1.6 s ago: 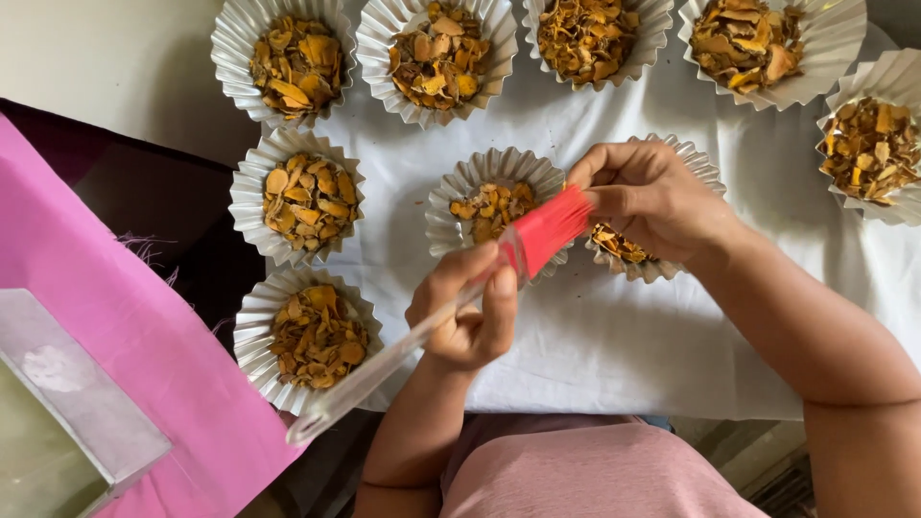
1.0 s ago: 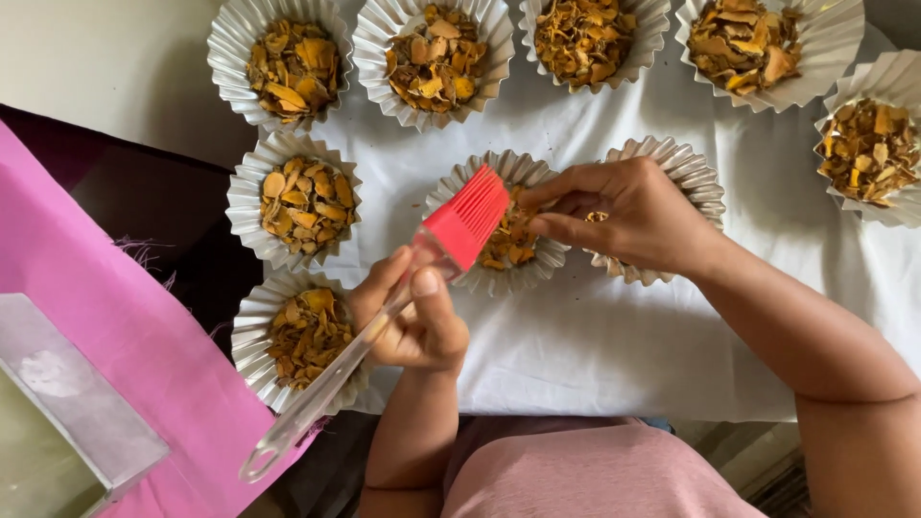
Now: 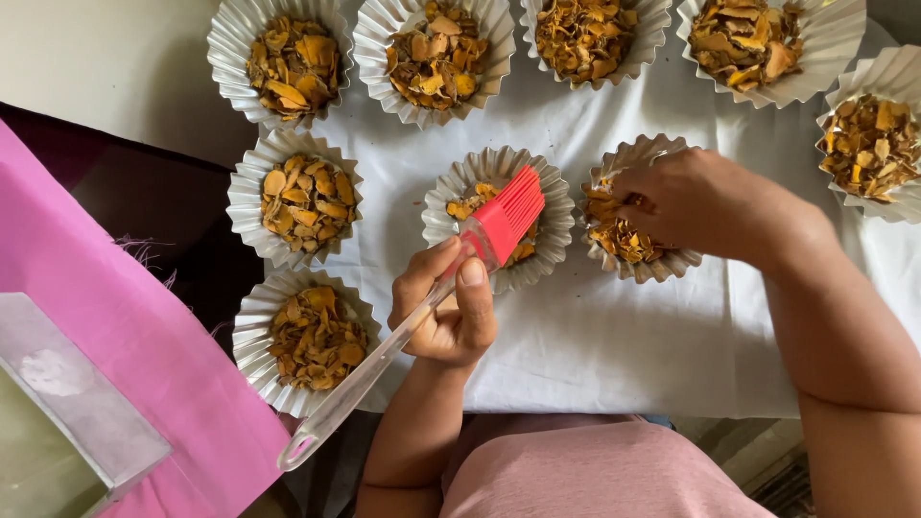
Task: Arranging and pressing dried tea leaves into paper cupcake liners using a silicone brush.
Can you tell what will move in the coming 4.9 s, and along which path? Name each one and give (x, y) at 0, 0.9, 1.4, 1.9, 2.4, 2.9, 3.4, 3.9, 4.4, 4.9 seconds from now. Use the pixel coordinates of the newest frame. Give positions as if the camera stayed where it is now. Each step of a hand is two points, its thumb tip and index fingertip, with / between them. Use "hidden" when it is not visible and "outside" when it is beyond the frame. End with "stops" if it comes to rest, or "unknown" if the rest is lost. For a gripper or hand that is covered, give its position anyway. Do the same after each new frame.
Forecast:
red silicone brush with clear handle: (420, 311) (421, 305) (413, 313) (412, 322) (422, 318) (421, 321) (419, 322) (394, 315) (425, 316) (411, 306)
dried orange slice: hidden (557, 189) (532, 187) hidden hidden hidden hidden hidden hidden hidden
left hand: (469, 267)/(448, 248) (479, 257)/(467, 244) (457, 250)/(447, 239) (457, 265)/(436, 254) (467, 261)/(449, 247) (470, 263)/(458, 246) (468, 265)/(452, 250) (443, 294)/(425, 270) (482, 259)/(470, 244) (450, 260)/(431, 246)
right hand: (622, 210)/(625, 214) (557, 207)/(549, 198) (537, 199)/(532, 184) (609, 171)/(601, 158) (594, 204)/(613, 187) (592, 194)/(620, 184) (614, 209)/(623, 189) (581, 198)/(543, 196) (568, 201)/(538, 207) (610, 179)/(611, 150)

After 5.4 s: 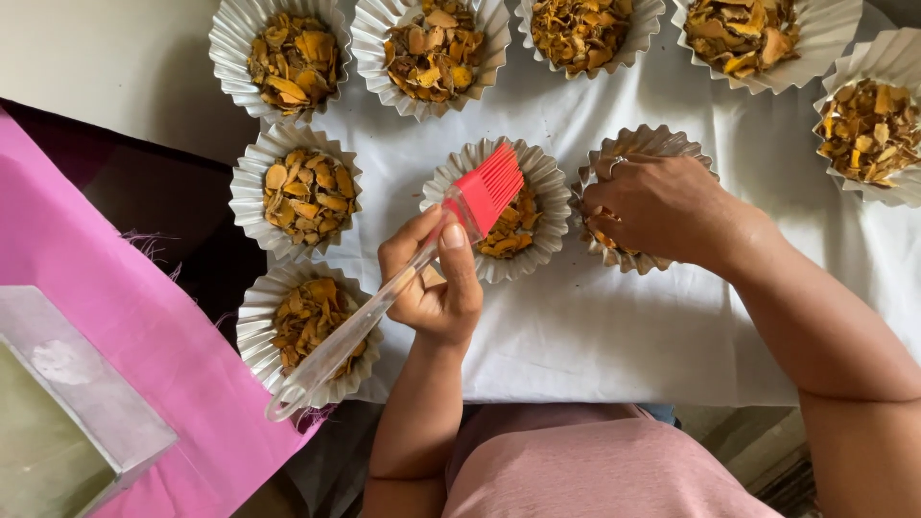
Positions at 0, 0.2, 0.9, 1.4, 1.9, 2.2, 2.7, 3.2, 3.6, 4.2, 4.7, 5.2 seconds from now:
red silicone brush with clear handle: (404, 278) (395, 210) (425, 208) (436, 229) (409, 249) (412, 249) (437, 250) (404, 275) (409, 274) (415, 270) (430, 265) (388, 265)
left hand: (450, 225)/(437, 209) (460, 177)/(447, 153) (509, 177)/(509, 164) (503, 177)/(501, 165) (475, 191)/(466, 180) (480, 191)/(470, 182) (523, 216)/(513, 197) (469, 222)/(466, 210) (482, 214)/(473, 201) (493, 212)/(483, 199) (498, 211)/(494, 204) (456, 203)/(451, 196)
right hand: (597, 222)/(593, 207) (599, 210)/(594, 201) (574, 179)/(562, 161) (573, 179)/(563, 154) (610, 188)/(602, 161) (625, 209)/(627, 205) (631, 189)/(603, 173) (550, 217)/(540, 187) (635, 180)/(632, 166) (624, 198)/(615, 196) (587, 173)/(577, 169) (548, 208)/(538, 167)

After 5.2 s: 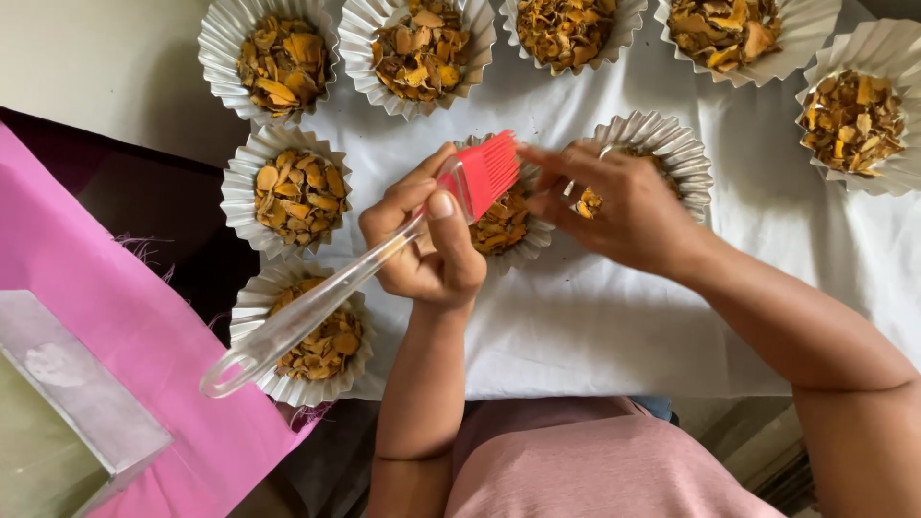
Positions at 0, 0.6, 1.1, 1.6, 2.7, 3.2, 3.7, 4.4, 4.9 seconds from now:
red silicone brush with clear handle: (374, 259) (388, 265) (373, 264) (398, 219) (377, 255) (374, 229) (363, 255) (369, 253) (370, 251)
dried orange slice: hidden hidden (568, 160) (540, 180) hidden hidden hidden hidden hidden
left hand: (441, 196)/(436, 189) (456, 202)/(444, 195) (445, 216)/(433, 207) (463, 177)/(462, 169) (451, 192)/(439, 177) (458, 196)/(459, 187) (446, 192)/(439, 181) stops
right hand: (535, 202)/(524, 161) (666, 168)/(671, 195) (582, 174)/(568, 159) (546, 186)/(529, 178) (621, 200)/(628, 206) (580, 176)/(570, 167) (534, 196)/(520, 183) (640, 203)/(650, 196) (649, 180)/(648, 192)

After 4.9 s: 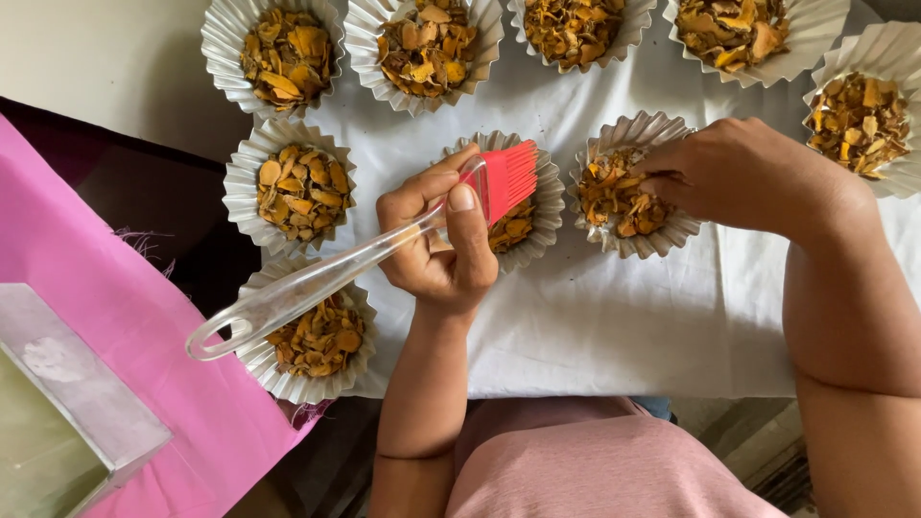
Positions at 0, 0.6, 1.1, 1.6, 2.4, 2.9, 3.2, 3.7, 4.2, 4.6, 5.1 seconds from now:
red silicone brush with clear handle: (378, 248) (374, 252) (426, 301) (378, 317) (385, 306) (389, 311) (390, 308) (428, 258) (382, 288) (385, 285) (390, 287)
dried orange slice: hidden hidden hidden hidden hidden hidden hidden (574, 167) (545, 183) hidden hidden
left hand: (462, 189)/(449, 177) (454, 202)/(443, 190) (498, 217)/(493, 205) (433, 266)/(420, 253) (453, 239)/(437, 230) (464, 240)/(444, 231) (465, 238)/(450, 229) (508, 215)/(504, 208) (463, 209)/(460, 198) (466, 210)/(449, 203) (471, 211)/(454, 202)
right hand: (656, 180)/(654, 192) (627, 169)/(591, 148) (589, 153)/(539, 143) (504, 223)/(495, 228) (646, 202)/(662, 164) (642, 182)/(679, 193) (656, 177)/(671, 194) (585, 179)/(577, 172) (555, 186)/(547, 177) (623, 168)/(619, 156) (640, 196)/(659, 195)

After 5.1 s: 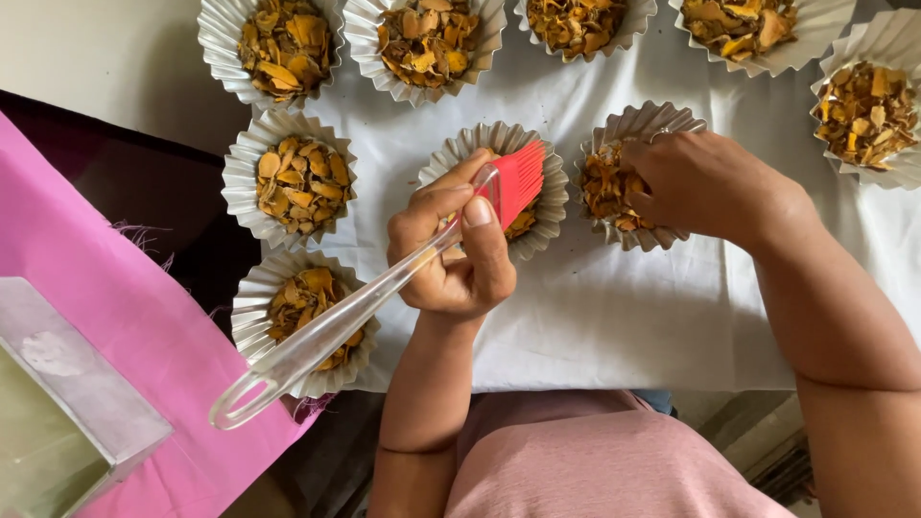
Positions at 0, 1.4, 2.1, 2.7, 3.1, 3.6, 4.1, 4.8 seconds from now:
red silicone brush with clear handle: (394, 278) (384, 281) (387, 282) (388, 278) (383, 275) (388, 283) (370, 297) (373, 298)
left hand: (477, 200)/(460, 192) (464, 203)/(447, 195) (468, 204)/(451, 197) (471, 202)/(454, 194) (476, 211)/(470, 201) (467, 202)/(463, 192) (447, 220)/(428, 213) (451, 220)/(436, 213)
right hand: (646, 187)/(665, 187) (616, 162)/(599, 136) (624, 188)/(620, 193) (649, 172)/(634, 165) (577, 176)/(565, 166) (567, 177)/(558, 159) (645, 163)/(643, 156) (675, 170)/(695, 192)

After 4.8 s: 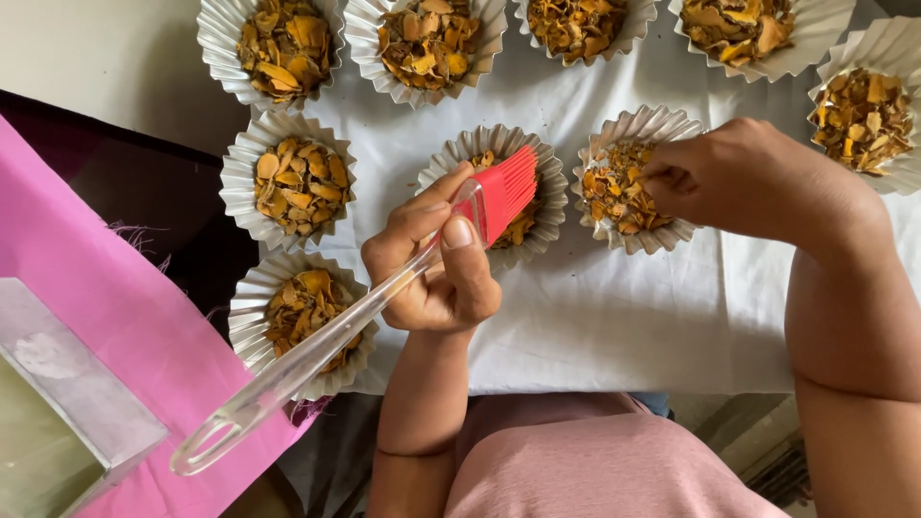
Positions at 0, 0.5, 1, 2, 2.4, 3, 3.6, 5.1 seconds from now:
red silicone brush with clear handle: (374, 299) (380, 292) (453, 257) (397, 294) (393, 295) (389, 298) (402, 281) (374, 266)
left hand: (454, 220)/(437, 212) (463, 214)/(446, 206) (534, 216)/(524, 196) (476, 221)/(459, 212) (473, 220)/(456, 213) (472, 222)/(459, 216) (493, 216)/(485, 207) (464, 196)/(447, 187)
right hand: (675, 171)/(695, 193) (652, 172)/(641, 160) (619, 187)/(596, 186) (637, 194)/(641, 172) (653, 177)/(667, 194) (633, 187)/(628, 163) (573, 195)/(567, 180) (654, 190)/(663, 206)

